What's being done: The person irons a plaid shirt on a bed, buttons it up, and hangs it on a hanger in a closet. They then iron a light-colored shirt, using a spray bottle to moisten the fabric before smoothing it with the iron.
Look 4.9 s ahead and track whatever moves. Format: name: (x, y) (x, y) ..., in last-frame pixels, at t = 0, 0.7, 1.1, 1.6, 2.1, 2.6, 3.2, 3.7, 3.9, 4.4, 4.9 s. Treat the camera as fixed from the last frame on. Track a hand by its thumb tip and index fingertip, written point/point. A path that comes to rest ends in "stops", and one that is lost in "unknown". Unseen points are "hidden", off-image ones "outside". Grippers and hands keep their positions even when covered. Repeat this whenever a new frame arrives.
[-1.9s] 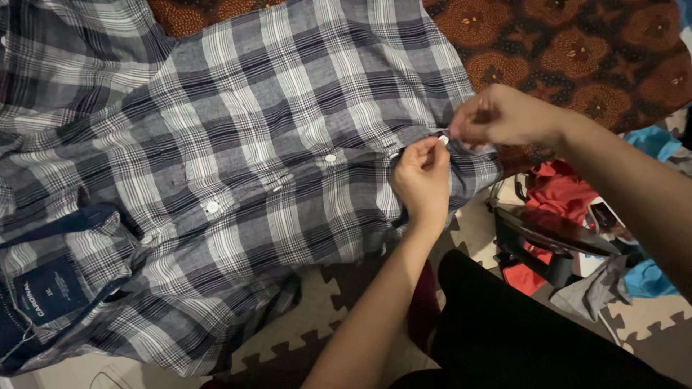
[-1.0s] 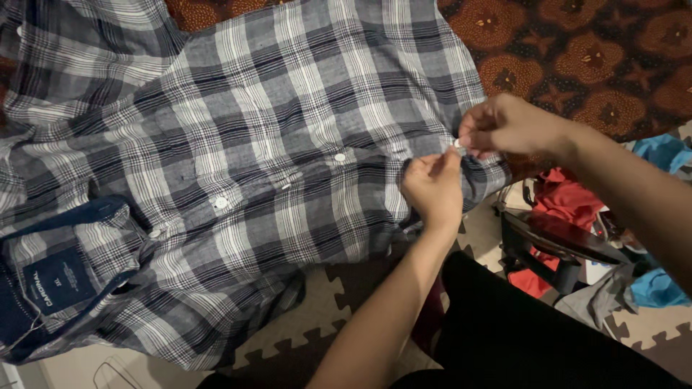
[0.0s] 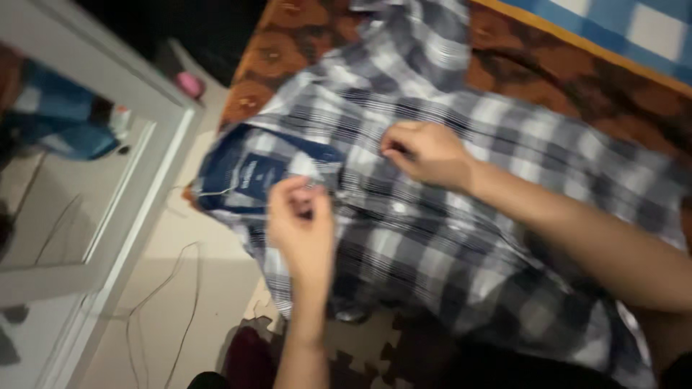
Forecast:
plaid shirt: (432, 211) (380, 219) (380, 227) (487, 250) hidden hidden hidden hidden hidden hidden hidden
wire hanger with dark hook: (222, 192) (227, 169) (253, 79) outside hidden hidden hidden hidden hidden hidden hidden
left hand: (320, 190)/(304, 180) (199, 253)/(234, 243) (199, 222)/(222, 228) (366, 231)/(359, 225) unknown
right hand: (389, 156)/(388, 149) (207, 145)/(197, 136) (233, 53)/(226, 42) outside unknown

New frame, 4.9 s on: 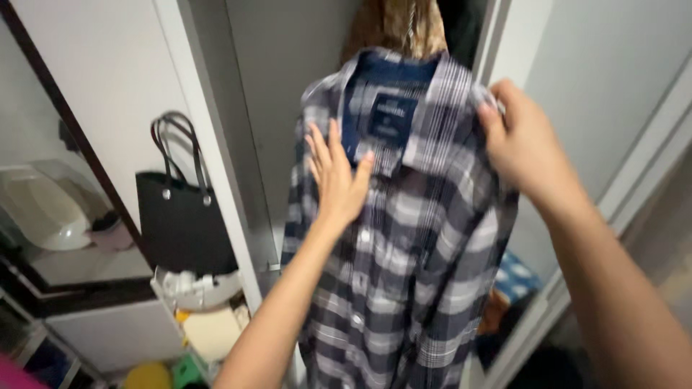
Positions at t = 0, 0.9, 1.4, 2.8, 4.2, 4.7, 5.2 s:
plaid shirt: (389, 232) (384, 139) outside hidden hidden hidden hidden
left hand: (370, 157)/(330, 122) (400, 123)/(382, 105) (431, 109)/(394, 56) unknown
right hand: (482, 107)/(489, 104) (442, 42)/(456, 19) (430, 102)/(424, 92) unknown

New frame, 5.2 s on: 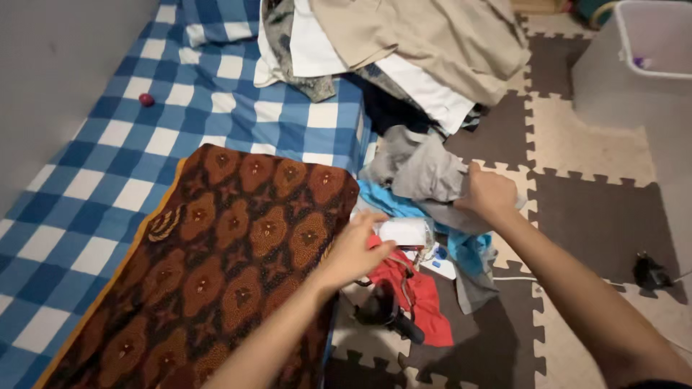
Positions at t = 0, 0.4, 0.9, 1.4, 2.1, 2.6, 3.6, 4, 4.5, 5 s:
light gray shirt: (427, 178) (431, 151) (246, 126) (195, 278) (201, 268) stops
clothes iron: (384, 308) (384, 308) (384, 308) (384, 308) (384, 308) (384, 308) (451, 253) (420, 294) (426, 297) (384, 296)
clear spray bottle: (405, 231) (405, 231) (405, 231) (405, 231) (419, 258) (463, 222) (462, 194) stops
bright blue garment: (432, 221) (432, 221) (432, 221) (432, 221) (432, 221) (507, 274) (480, 279) stops
left hand: (392, 247)/(385, 219) (331, 236)/(276, 177) outside outside (270, 356)/(261, 321) (292, 329)/(288, 298) (302, 335)/(299, 303) (308, 332)/(307, 303) (309, 333)/(308, 305) (198, 381)/(179, 352)
right hand: (459, 205)/(478, 175) (479, 180)/(520, 136) (282, 205)/(255, 107) (258, 304)/(216, 253) (421, 281)/(403, 232) (469, 221)/(465, 186) (452, 264)/(469, 263) (422, 300)/(427, 307) (439, 330)/(448, 295) (370, 253)/(363, 231)

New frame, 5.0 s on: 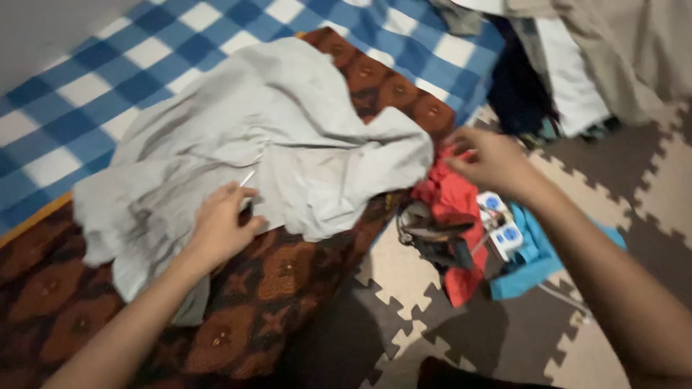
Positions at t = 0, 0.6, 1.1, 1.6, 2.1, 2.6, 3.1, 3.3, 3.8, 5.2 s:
light gray shirt: (254, 162) (254, 162) (253, 140) (253, 141) (253, 141) (253, 141) (253, 141) (253, 141) (253, 141) (224, 207)
silver wire hanger: (251, 176) (233, 200) (225, 165) (408, 173) (557, 180) (554, 234) (544, 216) (544, 216) (544, 216) hidden
left hand: (262, 219)/(254, 191) (209, 290)/(195, 248) (130, 259)/(136, 247) (277, 172)/(267, 128) (315, 172)/(336, 144) (296, 187)/(314, 160) (261, 177)/(289, 152) (268, 184)/(286, 154) (259, 174)/(252, 137) (273, 252)/(232, 176)
right hand: (452, 163)/(450, 146) (228, 216)/(226, 186) (226, 158)/(232, 163) unknown

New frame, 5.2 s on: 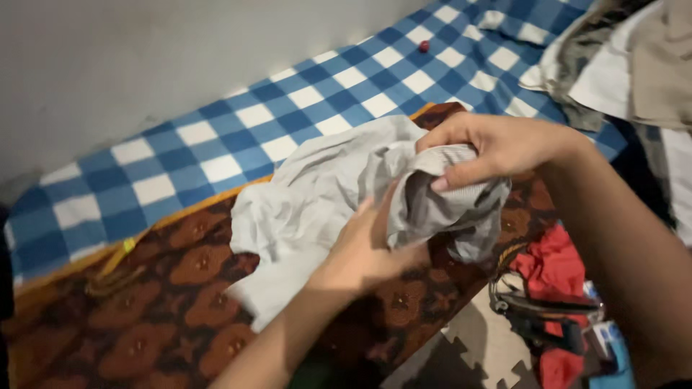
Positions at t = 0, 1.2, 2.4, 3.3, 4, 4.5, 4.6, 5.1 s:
light gray shirt: (362, 205) (323, 214) (324, 214) (355, 182) (338, 186) (318, 173) (323, 182) (332, 183)
left hand: (420, 254)/(394, 178) (350, 207)/(330, 189) (262, 175)/(286, 191) (377, 248)/(381, 239) (290, 172)/(297, 171) (248, 170)/(265, 157) (255, 178)/(265, 160) (280, 203)/(300, 167)
right hand: (447, 188)/(425, 177) (360, 216)/(365, 214) (531, 86)/(546, 51) (449, 94)/(424, 105) (421, 124)/(433, 115) (337, 237)/(338, 244) (356, 237)/(359, 250) (348, 249)/(331, 255)

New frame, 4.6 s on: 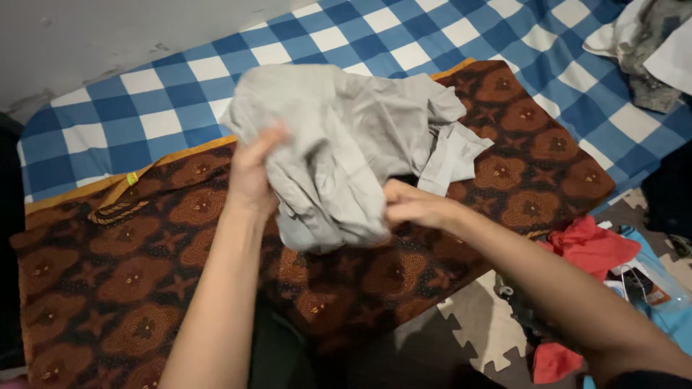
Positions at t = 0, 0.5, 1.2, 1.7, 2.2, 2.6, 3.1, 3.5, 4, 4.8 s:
light gray shirt: (346, 146) (356, 149) (351, 143) (348, 141) (381, 150) (373, 151) (404, 160) (396, 151) (419, 164) (425, 176)
left hand: (274, 135)/(288, 115) (299, 167)/(324, 128) (303, 162)/(323, 115) (246, 138)/(236, 82) (313, 162)/(308, 119) (339, 144)/(333, 122) (389, 159)/(391, 157) (451, 218)/(449, 196) (430, 220)/(433, 207) (427, 205)/(421, 205)
right hand: (374, 210)/(375, 224) (365, 222)/(346, 225) (408, 166)/(403, 167) (542, 186)/(523, 182) (492, 224)/(501, 205) (449, 178)/(466, 170) (512, 119)/(465, 122) (451, 188)/(444, 143) (510, 183)/(513, 124) (658, 268)/(677, 252)

